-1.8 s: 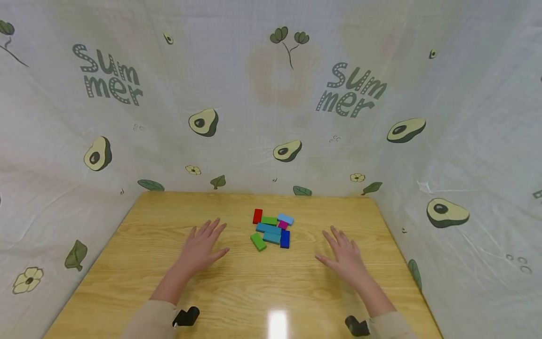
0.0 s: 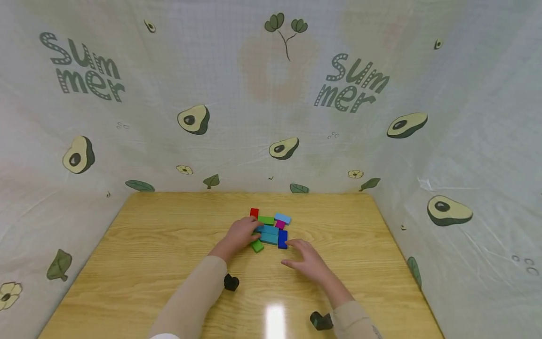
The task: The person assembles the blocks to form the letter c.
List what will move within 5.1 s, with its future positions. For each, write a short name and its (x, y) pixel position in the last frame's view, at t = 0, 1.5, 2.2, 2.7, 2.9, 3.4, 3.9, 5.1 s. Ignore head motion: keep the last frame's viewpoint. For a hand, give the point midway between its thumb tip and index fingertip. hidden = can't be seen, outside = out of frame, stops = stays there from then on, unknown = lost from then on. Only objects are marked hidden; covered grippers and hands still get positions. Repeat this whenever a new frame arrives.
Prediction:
long blue block: (267, 230) (263, 230) (255, 249) (260, 262) (260, 265) (260, 268) (264, 272) (264, 275)
left hand: (263, 235) (258, 235) (251, 255) (257, 271) (258, 275) (259, 277) (263, 284) (266, 281)
right hand: (285, 254) (283, 257) (278, 262) (275, 269) (276, 271) (275, 274) stops

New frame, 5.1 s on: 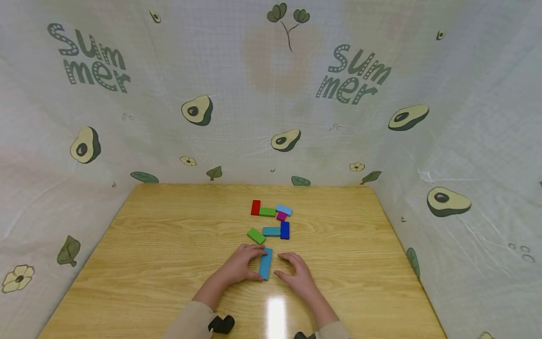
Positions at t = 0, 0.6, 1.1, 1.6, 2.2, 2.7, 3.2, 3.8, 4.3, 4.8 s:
long blue block: (265, 264) (262, 263) (261, 263) (259, 264) (255, 262) (254, 254) (254, 251) (252, 249) (255, 244) (256, 242)
green block: (256, 235) (256, 235) (256, 235) (256, 235) (256, 236) (254, 230) (253, 227) (258, 228) (269, 230) (273, 239)
short teal block: (271, 232) (271, 232) (271, 232) (271, 232) (267, 225) (265, 221) stops
dark blue block: (285, 231) (285, 231) (285, 231) (285, 231) (283, 220) (281, 216) stops
small magenta block: (281, 217) (281, 217) (281, 217) (281, 217) (281, 210) (282, 206) stops
left hand: (267, 270) (262, 267) (261, 264) (259, 265) (254, 263) (253, 255) (251, 252) (251, 250) (254, 246) (255, 243)
right hand: (277, 266) (277, 266) (277, 258) (269, 245) (262, 242) (261, 235) (260, 233) (265, 234) (275, 236) (281, 246)

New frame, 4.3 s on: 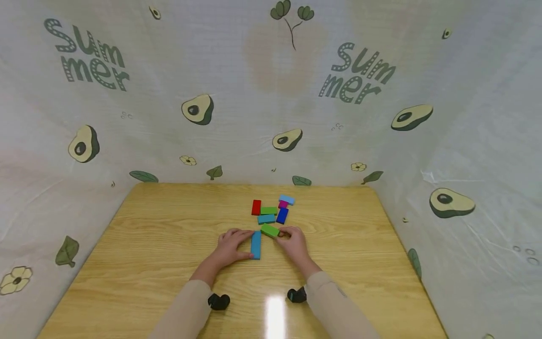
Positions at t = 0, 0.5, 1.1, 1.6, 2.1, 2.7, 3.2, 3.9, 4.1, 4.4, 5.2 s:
green block: (270, 231) (274, 240) (270, 253) (268, 263) (266, 268) stops
right hand: (277, 237) (282, 247) (277, 264) (275, 275) (273, 279) (267, 276) (265, 272) stops

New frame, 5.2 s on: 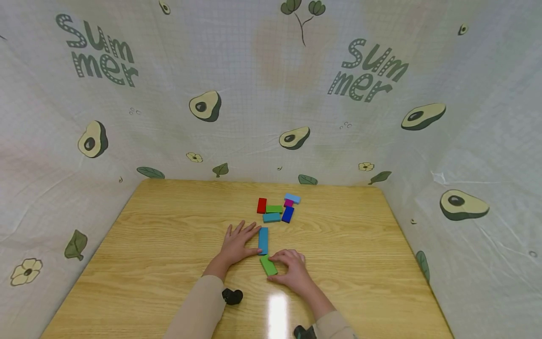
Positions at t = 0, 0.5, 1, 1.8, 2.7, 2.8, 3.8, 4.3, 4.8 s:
dark blue block: (288, 215) (288, 215) (288, 215) (288, 215) hidden hidden (299, 210) stops
right hand: (268, 272) (268, 272) (272, 258) (273, 226) (264, 216) (264, 216) (274, 214) (273, 214) (270, 221)

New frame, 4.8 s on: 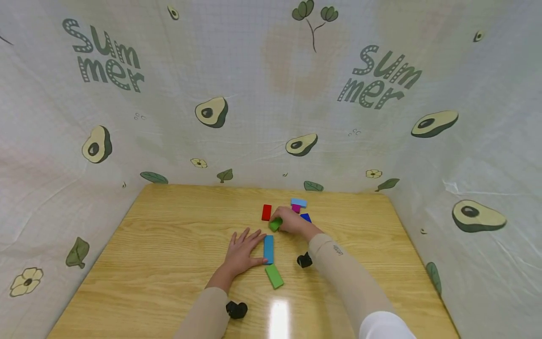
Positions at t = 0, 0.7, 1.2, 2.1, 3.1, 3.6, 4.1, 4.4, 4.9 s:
red block: (266, 213) (266, 213) (266, 213) (266, 213) (266, 213) (267, 213) (267, 212) (269, 212) (277, 216)
right hand: (275, 228) (274, 232) (272, 230) (271, 230) (270, 222) (267, 218) (265, 218) (267, 217) (275, 221)

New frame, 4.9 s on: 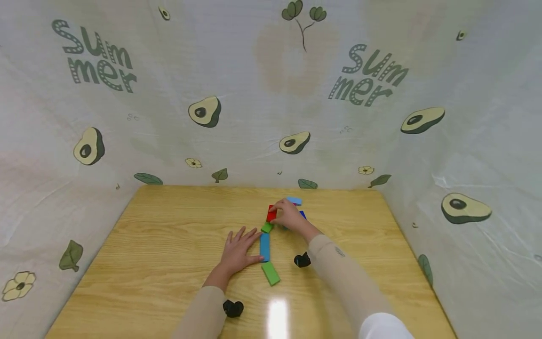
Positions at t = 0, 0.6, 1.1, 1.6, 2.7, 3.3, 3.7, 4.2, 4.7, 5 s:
red block: (272, 214) (279, 227) (282, 241) (288, 256) (292, 274) (292, 275) (293, 276) (295, 280) (294, 285) (294, 285)
right hand: (270, 219) (278, 234) (281, 248) (287, 264) (288, 281) (286, 282) (288, 284) (291, 287) stops

